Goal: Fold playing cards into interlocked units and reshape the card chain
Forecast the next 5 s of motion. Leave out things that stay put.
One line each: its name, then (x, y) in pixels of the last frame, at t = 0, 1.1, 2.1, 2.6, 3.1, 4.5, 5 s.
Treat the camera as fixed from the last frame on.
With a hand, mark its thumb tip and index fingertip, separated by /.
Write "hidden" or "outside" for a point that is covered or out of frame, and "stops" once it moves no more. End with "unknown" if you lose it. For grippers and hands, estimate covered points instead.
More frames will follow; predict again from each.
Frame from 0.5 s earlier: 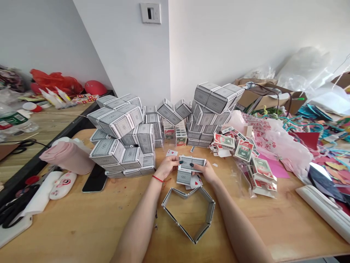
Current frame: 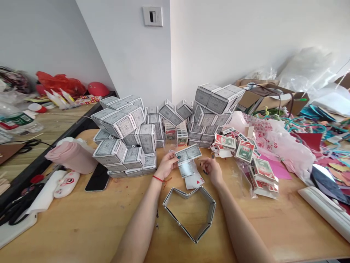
interlocked gray-backed card unit: (188, 159) (184, 156) (188, 172) (187, 174) (186, 175) (185, 167) (185, 168)
red-pip playing card: (194, 180) (198, 171) (201, 159) stops
left hand: (180, 159)/(180, 153) (175, 155)/(174, 150) (183, 165)/(186, 157) (184, 167)/(187, 160) (184, 167)/(188, 162) (179, 163)/(179, 156) (180, 164)/(179, 157)
right hand: (210, 158)/(199, 162) (198, 166)/(201, 166) (204, 161)/(205, 158) stops

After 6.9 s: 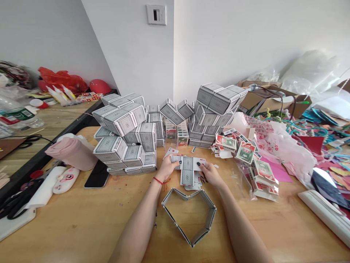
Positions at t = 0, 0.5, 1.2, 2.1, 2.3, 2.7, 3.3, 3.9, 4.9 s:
right hand: (199, 164)/(203, 174) (198, 163)/(199, 170) (196, 165)/(198, 170) (199, 163)/(199, 168) (200, 162)/(198, 166) (197, 163)/(197, 167) stops

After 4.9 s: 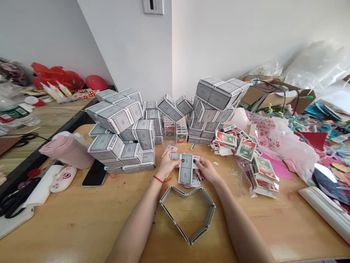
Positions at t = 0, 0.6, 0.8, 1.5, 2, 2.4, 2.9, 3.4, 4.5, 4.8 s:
interlocked gray-backed card unit: (184, 167) (184, 167) (184, 167) (184, 167) (185, 167) (187, 169) (186, 168) (184, 167) (179, 157) (175, 162)
red-pip playing card: (196, 161) (196, 162) (196, 162) (196, 162) (197, 162) (199, 163) (198, 163) (196, 163) (192, 163) (188, 162)
right hand: (195, 161)/(195, 166) (198, 163)/(200, 165) (198, 163)/(199, 166) (197, 162)/(199, 166) (197, 162)/(199, 164) (199, 163)/(198, 163) (198, 164)/(195, 164) (195, 163)/(196, 166) (189, 166)/(190, 168) (186, 167)/(187, 170)

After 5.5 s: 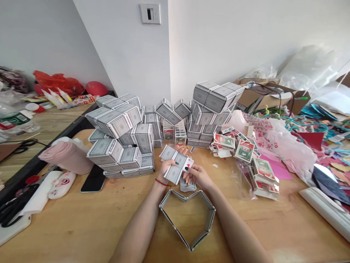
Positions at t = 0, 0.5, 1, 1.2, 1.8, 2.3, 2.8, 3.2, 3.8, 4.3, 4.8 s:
interlocked gray-backed card unit: (175, 164) (176, 167) (176, 167) (174, 167) (176, 168) (177, 169) (177, 169) (178, 170) (176, 169) (178, 172) (179, 171)
right hand: (187, 169)/(186, 172) (186, 169)/(185, 178) (186, 169)/(186, 177) (187, 169)/(188, 172) (188, 170)/(189, 173) (188, 170)/(189, 172) (187, 170)/(189, 175) (186, 170)/(189, 175) (191, 171)/(191, 173) (187, 172)/(191, 178) (192, 165)/(192, 174)

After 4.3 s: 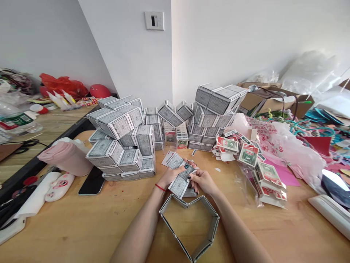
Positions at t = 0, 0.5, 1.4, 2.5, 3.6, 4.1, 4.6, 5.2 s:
interlocked gray-backed card unit: (179, 176) (180, 175) (191, 172) (193, 165) (188, 169) (200, 158) (188, 163) (180, 159)
left hand: (187, 166)/(190, 161) (187, 165)/(190, 161) (186, 162)/(189, 153) (188, 167)/(180, 151) (186, 170)/(190, 170) (187, 166)/(176, 150) (184, 162)/(183, 163) (175, 157)/(176, 163)
right hand: (189, 175)/(193, 183) (195, 169)/(194, 178) (201, 164)/(198, 170) (201, 166)/(198, 164) (193, 171)/(186, 166) (207, 163)/(203, 161) (202, 162)/(196, 164) (190, 172)/(191, 158)

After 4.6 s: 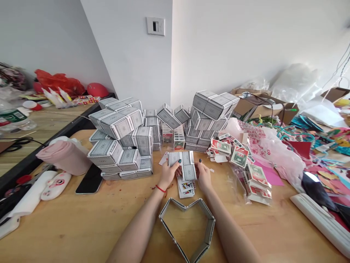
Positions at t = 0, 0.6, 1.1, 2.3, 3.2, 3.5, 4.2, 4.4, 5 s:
interlocked gray-backed card unit: (184, 164) (177, 159) (174, 159) (172, 157) (174, 157) stops
red-pip playing card: hidden hidden (186, 167) (190, 168) (187, 172) (188, 172) (189, 176) (189, 172) (188, 170)
left hand: (181, 163)/(180, 163) (172, 157)/(173, 163) (166, 156)/(170, 157) (173, 157)/(171, 158) (178, 160)/(177, 162) (178, 161)/(177, 163) (181, 164)/(180, 164) (179, 161)/(178, 162) (179, 162)/(178, 163)
right hand: (198, 162)/(192, 165) (186, 172)/(187, 159) (184, 170)/(189, 160) (192, 169)/(191, 168) (188, 173)/(188, 171) (190, 170)/(191, 171) (190, 174)/(192, 175) (191, 171)/(192, 172) (191, 169)/(191, 172)

